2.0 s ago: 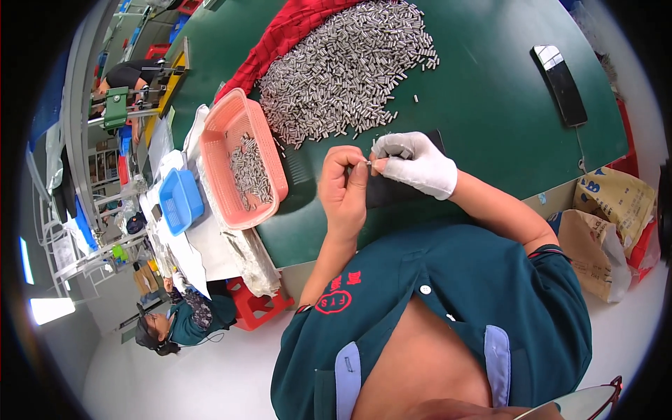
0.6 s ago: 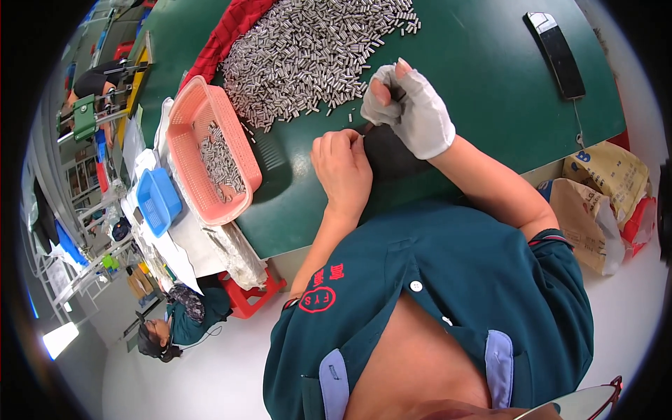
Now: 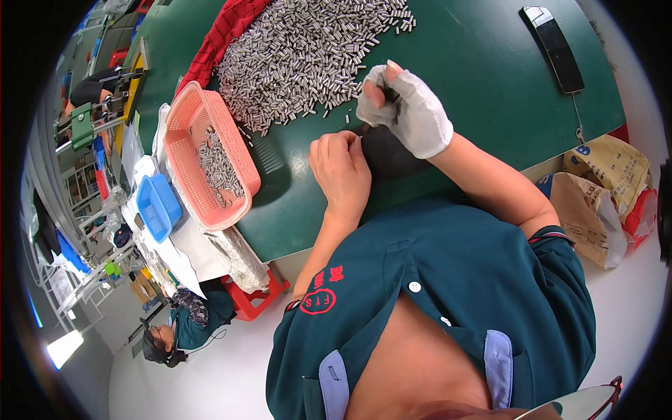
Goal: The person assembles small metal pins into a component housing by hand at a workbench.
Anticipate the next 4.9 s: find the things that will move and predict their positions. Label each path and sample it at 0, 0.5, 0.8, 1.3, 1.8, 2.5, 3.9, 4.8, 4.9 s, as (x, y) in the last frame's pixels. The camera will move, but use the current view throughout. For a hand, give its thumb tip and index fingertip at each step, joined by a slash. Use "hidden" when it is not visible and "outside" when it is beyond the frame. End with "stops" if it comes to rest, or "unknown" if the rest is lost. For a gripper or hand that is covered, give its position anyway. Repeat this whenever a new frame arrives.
small metal pin: (360, 138) hidden hidden hidden (305, 150) hidden hidden hidden hidden
left hand: (356, 140)/(352, 140) (356, 140)/(352, 141) (356, 141)/(353, 140) (351, 137)/(349, 137) (302, 152)/(299, 148) (301, 127)/(293, 127) (350, 132)/(347, 132) (356, 136)/(355, 132) (355, 138)/(354, 133)
right hand: (390, 59)/(381, 103) (387, 60)/(380, 103) (378, 74)/(375, 108) (375, 82)/(375, 117) (389, 86)/(382, 117) (390, 81)/(385, 113) (399, 69)/(390, 104) (403, 61)/(393, 103) (401, 61)/(393, 103)

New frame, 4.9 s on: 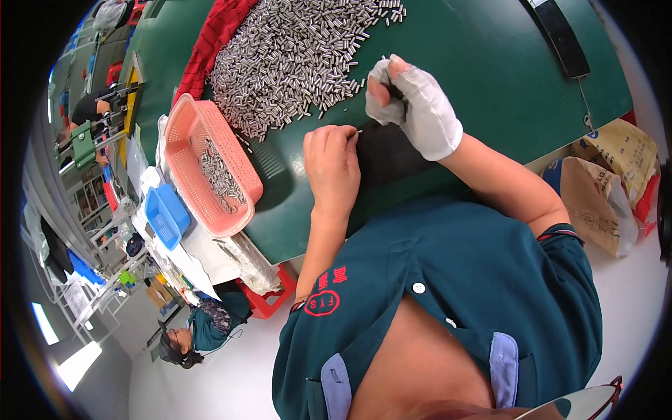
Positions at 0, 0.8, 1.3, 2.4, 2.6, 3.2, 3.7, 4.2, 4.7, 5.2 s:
small metal pin: (359, 131) (369, 134) (368, 135) (363, 134) (362, 134) (345, 149) (348, 148) (341, 145) hidden hidden
left hand: (353, 137)/(352, 132) (364, 140)/(362, 136) (363, 140)/(362, 136) (365, 137)/(363, 134) (356, 136)/(353, 136) (340, 149)/(335, 149) (344, 147)/(335, 149) (336, 146)/(330, 149) (241, 163)/(235, 161) (325, 115)/(319, 114)
right hand: (391, 56)/(387, 101) (395, 47)/(389, 93) (393, 48)/(386, 95) (389, 69)/(391, 106) (396, 56)/(397, 96) (352, 152)/(349, 152) (355, 150)/(349, 149) (354, 138)/(349, 138) (360, 125)/(363, 129) (363, 127)/(362, 131)

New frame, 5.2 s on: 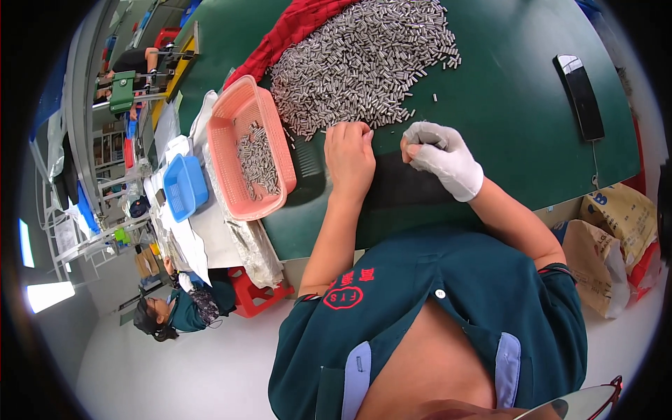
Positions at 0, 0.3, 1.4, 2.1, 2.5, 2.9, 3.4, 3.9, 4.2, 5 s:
small metal pin: hidden (367, 136) (404, 162) (406, 160) (406, 160) (405, 161) (405, 159) (382, 162) (386, 165) hidden
left hand: (370, 134)/(365, 131) (367, 138)/(363, 137) (401, 165)/(397, 157) (401, 164)/(399, 162) (401, 165)/(400, 161) (401, 164)/(400, 162) (400, 161)/(399, 159) (376, 162)/(373, 160) (381, 166)/(378, 165) (264, 163)/(260, 160)
right hand: (407, 149)/(405, 153) (407, 149)/(402, 152) (422, 124)/(418, 134) (454, 95)/(442, 133) (453, 95)/(438, 132) (441, 104)/(436, 138) (437, 115)/(434, 145) (395, 165)/(388, 162) (394, 168)/(387, 165) (405, 157)/(402, 159)

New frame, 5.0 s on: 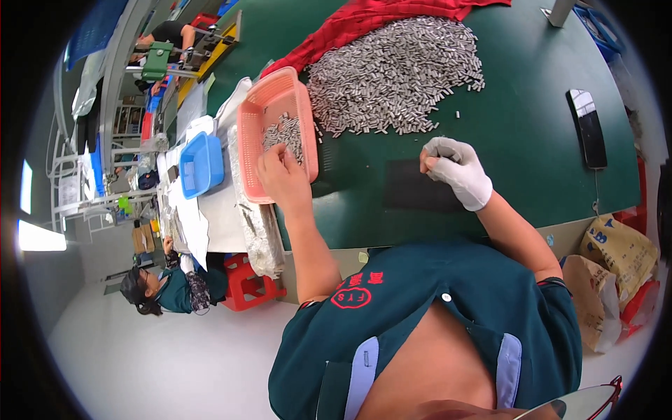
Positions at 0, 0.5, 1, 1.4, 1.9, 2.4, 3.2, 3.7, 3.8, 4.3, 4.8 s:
small metal pin: hidden hidden hidden hidden (416, 148) (418, 155) (421, 161) (423, 164) (424, 165) hidden hidden
left hand: (291, 150)/(287, 146) (416, 139)/(416, 126) (410, 152)/(409, 144) (415, 146)/(412, 143) (415, 146)/(411, 147) (415, 149)/(414, 151) (417, 159)/(415, 159) (419, 165)/(418, 163) stops
right hand: (426, 161)/(423, 163) (459, 128)/(454, 136) (456, 128)/(452, 137) (455, 127)/(451, 137) (454, 128)/(449, 134) (451, 129)/(447, 133) (458, 126)/(453, 136) (482, 109)/(456, 131) (478, 110)/(454, 132) (476, 108)/(454, 132) (470, 110)/(450, 142)

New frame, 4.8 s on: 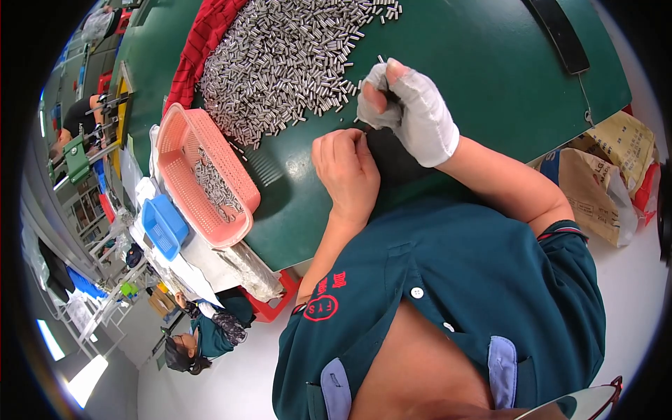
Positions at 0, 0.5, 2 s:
left hand: (361, 138)/(359, 136) (358, 134)/(357, 133) (320, 152)/(320, 154)
right hand: (392, 55)/(383, 105) (390, 88)/(390, 120) (349, 148)/(345, 149)

